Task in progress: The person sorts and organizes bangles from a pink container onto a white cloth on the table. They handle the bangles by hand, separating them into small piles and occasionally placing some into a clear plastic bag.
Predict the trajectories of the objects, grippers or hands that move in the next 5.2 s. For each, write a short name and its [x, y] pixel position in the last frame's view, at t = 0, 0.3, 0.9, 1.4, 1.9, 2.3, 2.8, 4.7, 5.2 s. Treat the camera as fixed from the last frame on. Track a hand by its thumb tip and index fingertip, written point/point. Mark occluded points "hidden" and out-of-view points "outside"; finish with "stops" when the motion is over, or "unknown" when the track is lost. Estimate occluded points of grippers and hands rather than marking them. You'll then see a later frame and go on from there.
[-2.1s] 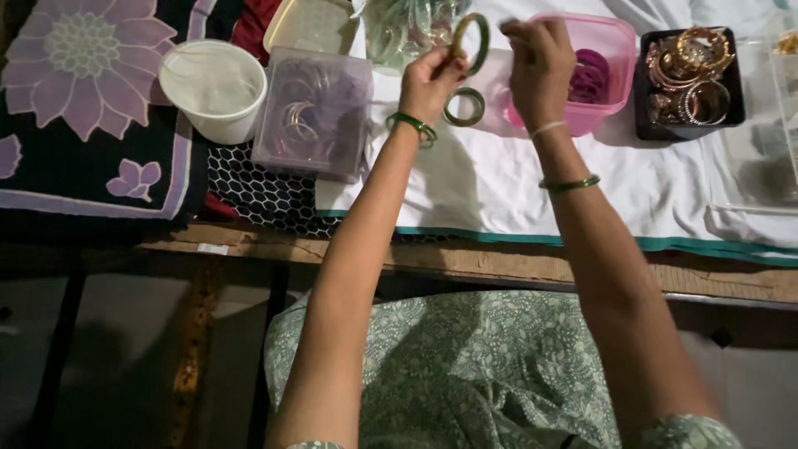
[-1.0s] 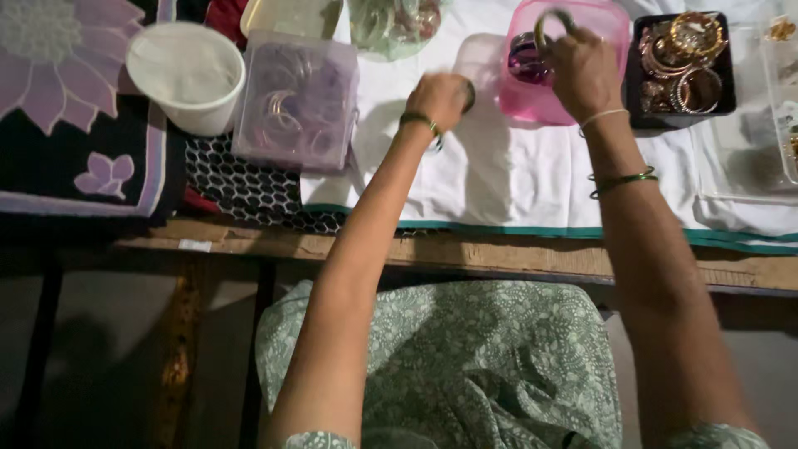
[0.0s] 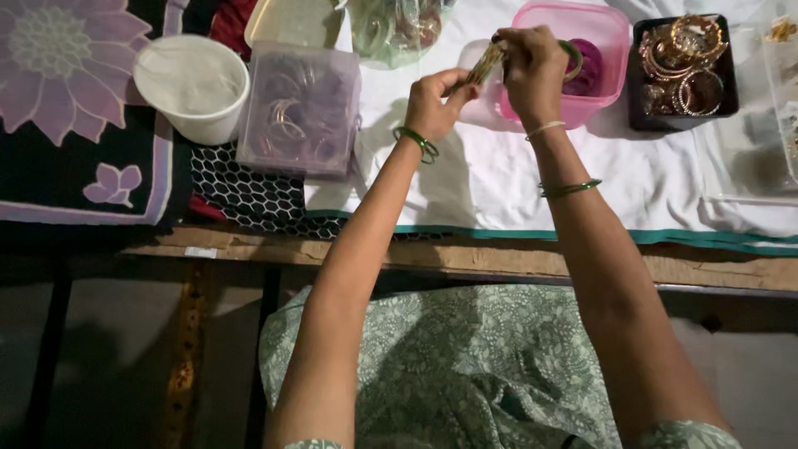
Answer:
green bangle set: [566, 60] [577, 48] [597, 26] [615, 41] [668, 24] stops
green bangle set: [486, 64] [500, 22] [573, 66] [586, 69] [599, 55] stops
pink plastic container: [567, 64] [567, 64] [567, 64] [567, 64] [568, 71] [595, 73] [594, 70] [588, 82] [592, 75]
plastic bag of bangles: [399, 27] [399, 27] [399, 27] [399, 27] [399, 27] [399, 27] [399, 27] [442, 75] [446, 82]
left hand: [475, 85]/[477, 78] [496, 54]/[500, 54] [568, 62]/[563, 58] [569, 86]/[572, 68] [524, 75]/[497, 70] [544, 82]/[529, 73] [546, 69]/[518, 66] [448, 106]/[436, 106] [466, 151]/[448, 121]
right hand: [514, 45]/[506, 36] [533, 45]/[529, 30] [600, 145]/[591, 144] [584, 153]/[585, 151] [583, 154]/[582, 152] [581, 154]/[582, 150] [574, 159]/[574, 157] [575, 156]/[582, 148] [569, 115]/[584, 90]

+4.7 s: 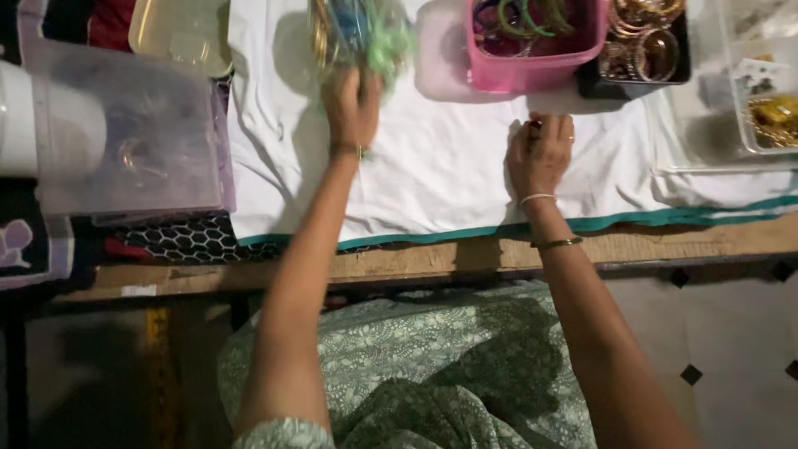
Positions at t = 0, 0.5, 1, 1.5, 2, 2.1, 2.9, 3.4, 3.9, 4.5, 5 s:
plastic bag of bangles: [362, 40] [371, 47] [371, 47] [371, 47] [371, 47] [371, 47] [373, 48] [378, 45] [382, 52] [380, 54] [375, 56]
black box of gold bangles: [638, 44] [638, 44] [638, 44] [638, 44] [640, 18] [641, 18] [635, 48] stops
left hand: [377, 77]/[364, 78] [402, 132]/[377, 98] [400, 134]/[378, 102] [401, 133]/[376, 101] [397, 129]/[374, 97] [397, 129]/[375, 98] [402, 120]/[392, 90] [439, 80]/[437, 70] [432, 65]/[430, 63] [440, 69]/[430, 80] [441, 87]/[428, 45]
right hand: [524, 128]/[531, 119] [511, 83]/[523, 53] unknown

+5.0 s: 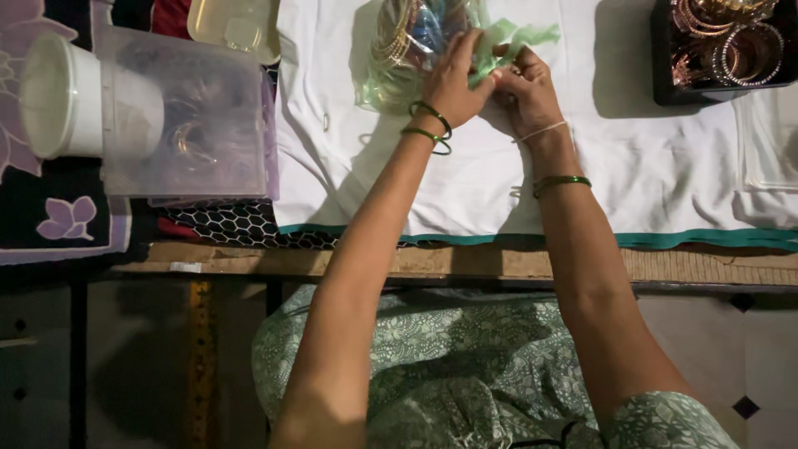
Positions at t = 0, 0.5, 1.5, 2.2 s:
plastic bag of bangles: [421, 45] [432, 41] [440, 40] [421, 75]
left hand: [489, 80]/[478, 35] [452, 77]/[464, 32] [371, 85]/[372, 83] [288, 37]/[286, 21]
right hand: [499, 75]/[498, 54] [495, 66]/[494, 68] [541, 45]/[540, 54] [470, 77]/[492, 43]

